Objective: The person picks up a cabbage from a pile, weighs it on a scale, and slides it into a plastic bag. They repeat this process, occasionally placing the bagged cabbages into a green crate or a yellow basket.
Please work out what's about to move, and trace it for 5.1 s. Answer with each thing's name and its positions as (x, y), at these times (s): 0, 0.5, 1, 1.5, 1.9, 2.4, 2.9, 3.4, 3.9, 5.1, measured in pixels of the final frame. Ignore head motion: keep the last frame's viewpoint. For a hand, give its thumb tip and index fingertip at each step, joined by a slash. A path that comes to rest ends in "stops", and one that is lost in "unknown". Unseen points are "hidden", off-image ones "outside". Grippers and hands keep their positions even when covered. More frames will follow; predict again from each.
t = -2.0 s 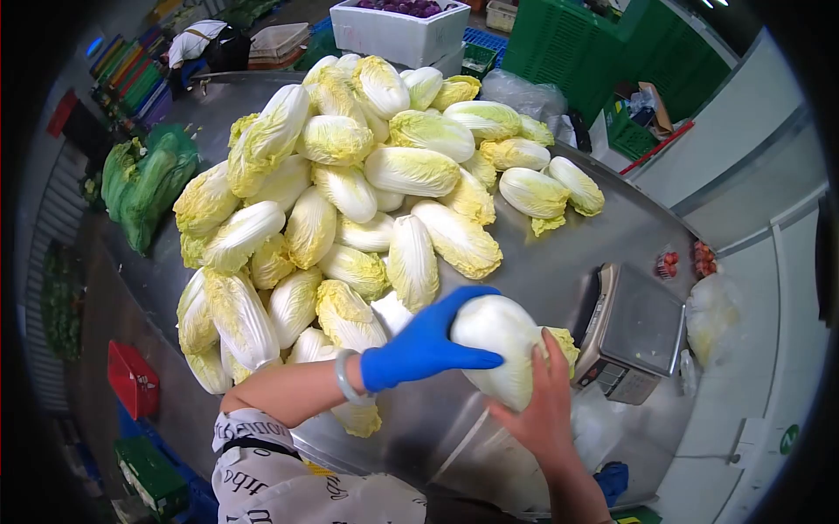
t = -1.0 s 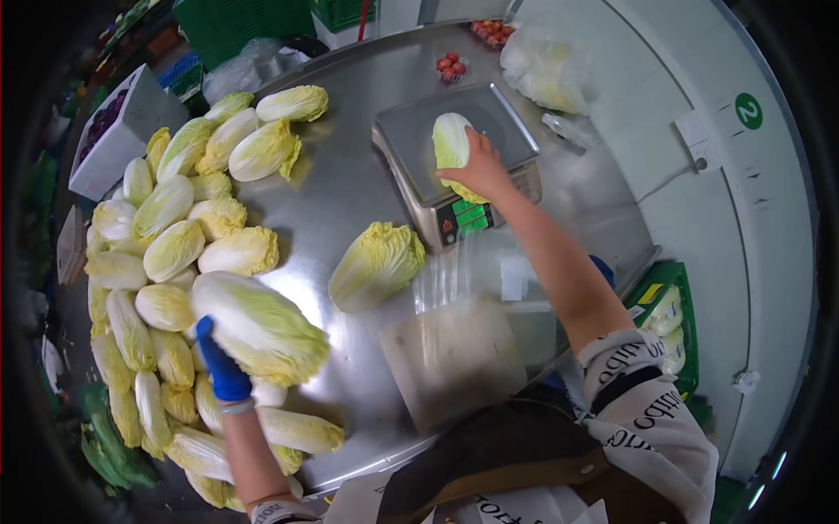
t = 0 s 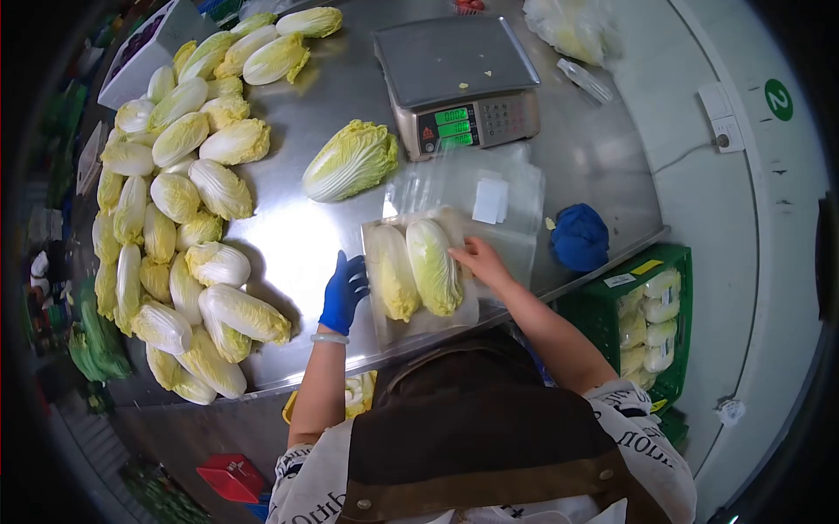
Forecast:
pale green napa cabbage: (434, 266) (463, 256) (555, 334) (558, 340) (557, 343) (551, 328) (540, 303) (499, 299) (506, 318) (472, 325)
yellowish napa cabbage: (392, 271) (428, 262) (531, 344) (537, 349) (535, 354) (531, 339) (499, 305) (455, 308) (460, 327) (427, 333)
translucent plastic wrapping sheet: (419, 278) (445, 280) (540, 349) (539, 354) (538, 361) (534, 337) (497, 329) (462, 329) (462, 322) (546, 290)
clear plastic bag with label: (465, 216) (465, 216) (465, 216) (470, 225) (497, 235) (521, 253) (498, 256) (472, 275) (465, 301) (445, 321)
left hand: (350, 257)/(364, 259) (424, 262)/(412, 267) (502, 334)/(511, 318) (484, 274)/(488, 274) (556, 306)/(558, 303) (577, 320)/(596, 296) (483, 263)/(497, 264) (435, 351)/(449, 351) (416, 331)/(430, 353) (417, 389)/(437, 386)
right hand: (447, 255)/(468, 237) (441, 270)/(459, 216) (552, 356)/(557, 305) (557, 348)/(551, 298) (549, 331)/(546, 298) (556, 303)/(548, 274) (572, 284)/(578, 270) (525, 358)/(534, 361) (534, 312)/(541, 313) (521, 352)/(511, 348)

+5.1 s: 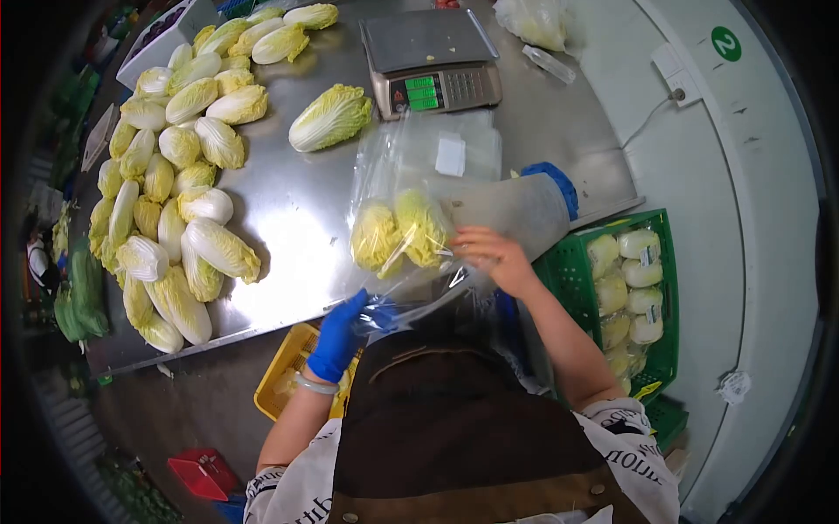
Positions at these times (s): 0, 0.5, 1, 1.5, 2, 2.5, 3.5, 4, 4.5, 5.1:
pale green napa cabbage: (419, 228) (426, 264) (423, 262) (421, 257) (423, 263) (419, 259) (419, 255) (443, 230) (659, 366) (668, 346)
yellowish napa cabbage: (375, 236) (385, 271) (382, 269) (381, 266) (383, 272) (380, 268) (383, 267) (468, 271) (641, 341) hidden
translucent plastic wrapping sheet: (502, 217) (495, 240) (516, 137) (479, 171) stops
clear plastic bag with label: (400, 242) (411, 282) (407, 278) (404, 275) (406, 279) (404, 273) (402, 255) (456, 254) (654, 355) (666, 346)
left hand: (361, 294)/(384, 300) (378, 332)/(396, 328) (371, 338)/(386, 338) (377, 344)/(386, 339) (390, 365)/(386, 350) (361, 340)/(366, 333) (361, 302)/(361, 283) (378, 230)/(393, 218) (620, 349)/(620, 335) (501, 290)/(505, 292)
right hand: (471, 258)/(460, 252) (479, 265)/(480, 235) (541, 167)/(550, 152) (407, 326)/(411, 319) (387, 358)/(386, 353) (532, 368)/(528, 363) (426, 306)/(420, 287) (510, 253)/(511, 223) (653, 376)/(645, 363) (641, 296)/(652, 280)

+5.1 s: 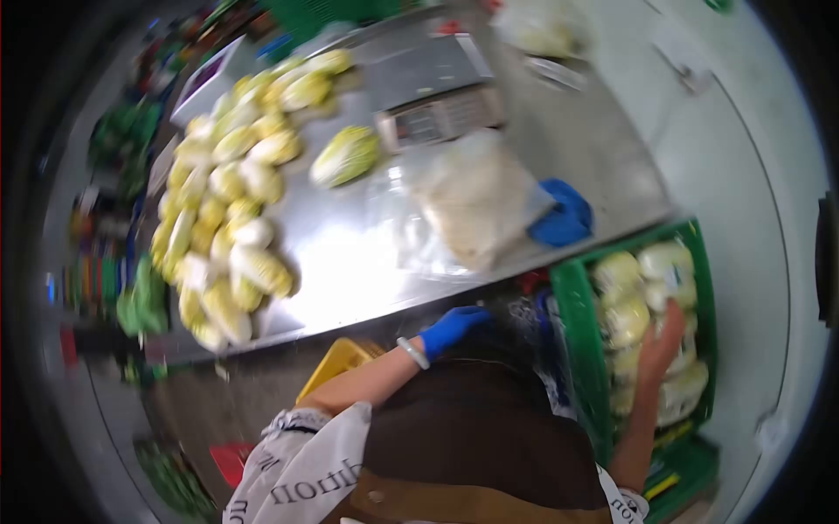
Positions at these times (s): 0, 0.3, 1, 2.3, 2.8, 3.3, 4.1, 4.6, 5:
translucent plastic wrapping sheet: (477, 196) (472, 193) (396, 225) (402, 225) (402, 225) (402, 225) (402, 225) (402, 225) (409, 232)
long white napa cabbage: (261, 270) (261, 270) (296, 258) stops
slender pale green napa cabbage: (176, 223) (176, 223) (176, 223) (371, 78) (398, 76) (414, 73) (436, 197) (426, 223) (432, 223)
pale yellow napa cabbage: hidden hidden (160, 205) (160, 196) (168, 184) (332, 86) (378, 78) (393, 230) (396, 234)
left hand: (485, 314)/(493, 316) (330, 278)/(331, 273) (297, 266)/(275, 267) (170, 198)/(153, 199) (165, 190)/(169, 187) (324, 88)/(326, 83) (381, 96)/(372, 65) (392, 228)/(377, 217) (355, 238)/(367, 241)
right hand: (653, 324)/(666, 305) (501, 225)/(497, 220) (343, 264)/(334, 250) (370, 88)/(390, 62) (408, 82)/(430, 60) (412, 69)/(428, 67) (453, 199)/(444, 194) (429, 228)/(438, 221) (433, 205)/(458, 198)

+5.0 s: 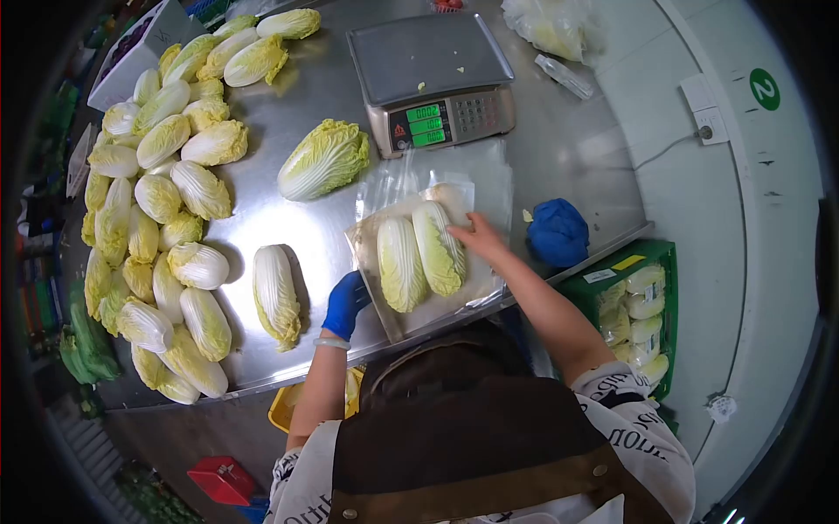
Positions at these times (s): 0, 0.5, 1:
translucent plastic wrapping sheet: (419, 262) (458, 270) (512, 326)
slender pale green napa cabbage: (439, 248) (472, 246) (523, 319)
pale yellow napa cabbage: (401, 263) (439, 256) (495, 327)
left hand: (353, 273)/(364, 272) (452, 268)/(441, 266) (474, 336)/(485, 315)
right hand: (448, 232)/(467, 218) (473, 274)/(486, 226) (526, 348)/(533, 298)

